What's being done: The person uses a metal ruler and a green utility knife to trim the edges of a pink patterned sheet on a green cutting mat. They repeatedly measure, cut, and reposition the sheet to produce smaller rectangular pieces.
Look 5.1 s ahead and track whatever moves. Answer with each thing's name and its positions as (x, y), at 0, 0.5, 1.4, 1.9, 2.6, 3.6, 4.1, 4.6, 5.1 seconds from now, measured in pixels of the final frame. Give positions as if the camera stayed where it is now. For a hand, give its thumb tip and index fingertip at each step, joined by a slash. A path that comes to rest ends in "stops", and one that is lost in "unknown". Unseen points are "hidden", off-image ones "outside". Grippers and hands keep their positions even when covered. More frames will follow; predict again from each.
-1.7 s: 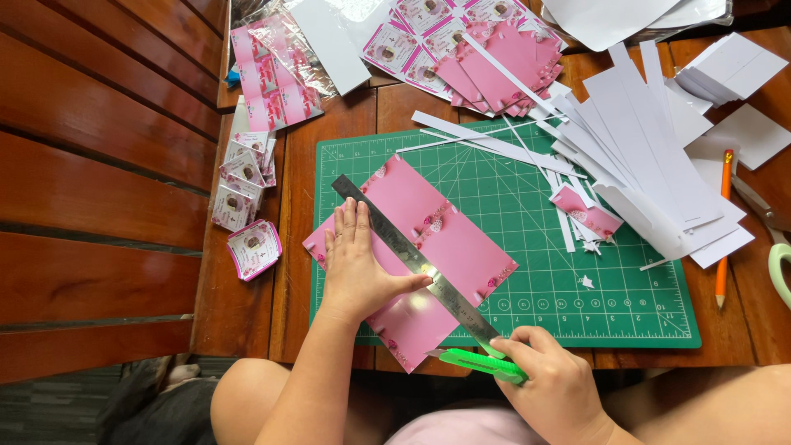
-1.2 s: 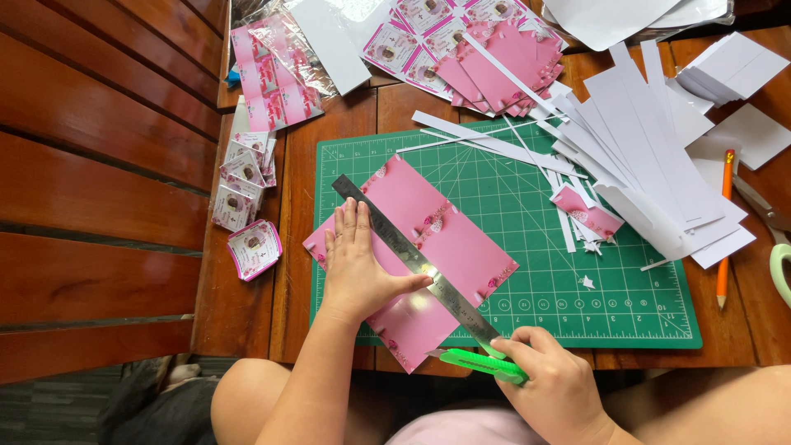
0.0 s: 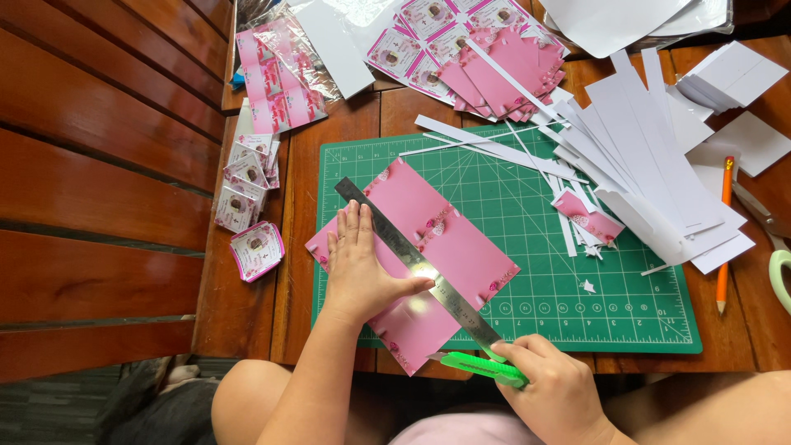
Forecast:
metal ruler: (425, 271) (422, 268) (430, 284) (429, 293) (423, 269) (423, 264) stops
green utility knife: (482, 366) (517, 288) (371, 192) (363, 198) (403, 248) (498, 332) (528, 210) (479, 204) (496, 272)
pink patterned sheet: (412, 265) (406, 263) (392, 287) (389, 301) (392, 273) (406, 265) (404, 267) (391, 283) (382, 285)
pink two-panel strip: hidden hidden hidden hidden hidden hidden hidden (435, 226) (486, 192)
left hand: (432, 281)/(361, 205) (437, 290)/(359, 201) (388, 272)/(357, 205) (363, 257)/(353, 205) (424, 292)/(358, 208) (438, 291)/(359, 203) (434, 295)/(360, 207) (434, 292)/(360, 208) (371, 268)/(316, 224)
right hand: (504, 374)/(496, 347) (502, 320)/(502, 299) (388, 211)/(379, 189) (379, 211)/(365, 195) (418, 251)/(399, 234) (541, 372)/(513, 330) (530, 261)/(523, 234) (476, 243)/(488, 239) (480, 306)/(509, 270)

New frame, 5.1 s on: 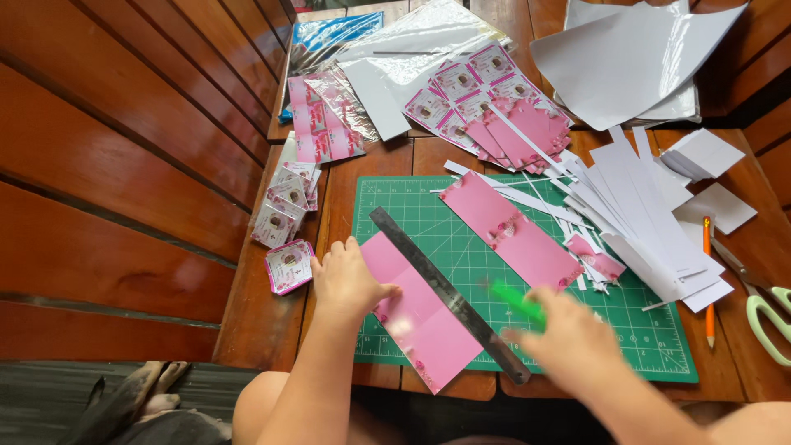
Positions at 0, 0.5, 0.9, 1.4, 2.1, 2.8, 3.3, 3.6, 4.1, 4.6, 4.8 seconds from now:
metal ruler: (446, 290) (443, 283) (437, 280) (495, 250) (448, 274) (442, 287) stops
green utility knife: (519, 303) (500, 339) (503, 337) (596, 311) (514, 347) (501, 354) (498, 364) stops
pink patterned sheet: (412, 309) (413, 308) (411, 315) (393, 279) (408, 273) (406, 260) stops
left hand: (403, 292)/(353, 247) (379, 262)/(355, 252) (362, 258)/(356, 262) (319, 289)/(317, 283) (375, 329)/(347, 323) (430, 270)/(399, 234) (437, 282)/(401, 231) stops
right hand: (504, 332)/(530, 303) (517, 374)/(518, 341) (523, 373)/(525, 347) (567, 349)/(556, 331) (515, 367)/(509, 348) (503, 375)/(496, 333) (501, 378)/(493, 336) (499, 382)/(492, 341) stops

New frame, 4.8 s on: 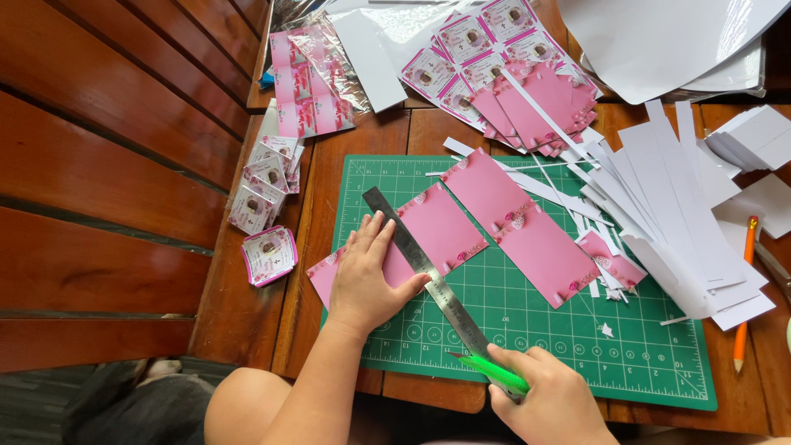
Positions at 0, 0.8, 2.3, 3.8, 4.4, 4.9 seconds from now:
green utility knife: (494, 372) (490, 373) (489, 373) (488, 374) (483, 376) (493, 251)
left hand: (427, 277)/(391, 220) (427, 278)/(391, 221) (427, 276)/(391, 219) (428, 276)/(391, 220) (431, 280)/(390, 219) (439, 290)/(388, 216)
right hand: (496, 388)/(491, 346) (496, 390)/(490, 347) (496, 391)/(491, 348) (496, 391)/(490, 348) (491, 392)/(487, 347) (495, 283)/(482, 253)

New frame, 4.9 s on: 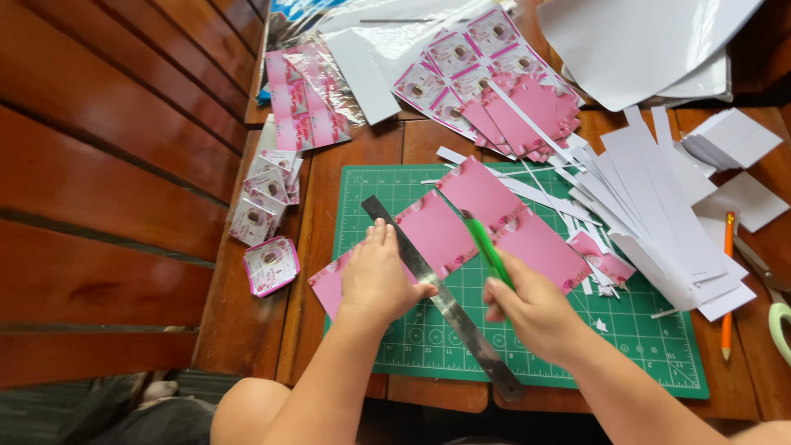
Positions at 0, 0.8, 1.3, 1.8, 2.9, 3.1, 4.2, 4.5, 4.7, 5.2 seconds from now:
metal ruler: (436, 290) (441, 300) (436, 295) (438, 291) (435, 291) (436, 294) (435, 284) (435, 283) (445, 285) (450, 270)
green utility knife: (489, 252) (405, 237) (418, 261) (486, 319) (497, 184) (570, 108) (495, 329) (499, 338) (513, 331) (515, 332)
pink patterned sheet: (395, 257) (387, 263) (388, 265) (358, 282) (354, 277) (375, 280) (370, 283) (365, 281) (366, 279) (411, 266)
small pink patterned card: hidden hidden hidden (440, 234) (457, 200) (512, 122) (527, 114) stops
left hand: (438, 292)/(387, 222) (415, 277)/(391, 227) (431, 290)/(388, 226) (440, 292)/(387, 222) (431, 298)/(385, 230) (407, 303)/(350, 241) (337, 269)/(333, 247) (331, 266)/(315, 238) (330, 262)/(318, 244) (398, 275)/(369, 244)
right hand: (493, 282)/(480, 255) (416, 249)/(402, 224) (432, 273)/(415, 249) (506, 337)/(485, 308) (479, 211)/(485, 220) (544, 135)/(548, 139) (513, 383)/(511, 343) (507, 393)/(513, 347) (535, 379)/(533, 359) (501, 371)/(500, 347)

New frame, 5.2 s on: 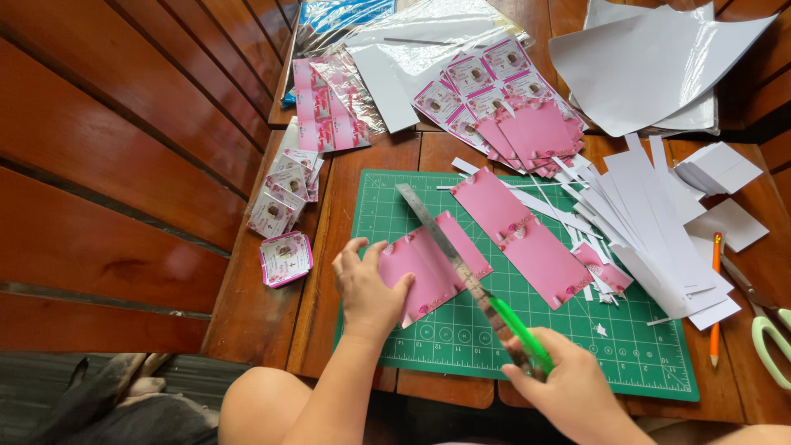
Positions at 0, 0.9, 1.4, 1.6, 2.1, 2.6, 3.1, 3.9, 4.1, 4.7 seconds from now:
metal ruler: (463, 272) (433, 296) stops
green utility knife: (522, 334) (484, 361) (479, 362) stops
left hand: (410, 275)/(383, 245) (443, 305)/(408, 250) (437, 297)/(406, 246) stops
right hand: (508, 370)/(507, 348) (476, 389)/(482, 349) (474, 390)/(478, 351) (474, 389)/(478, 353) (476, 390)/(478, 355) stops

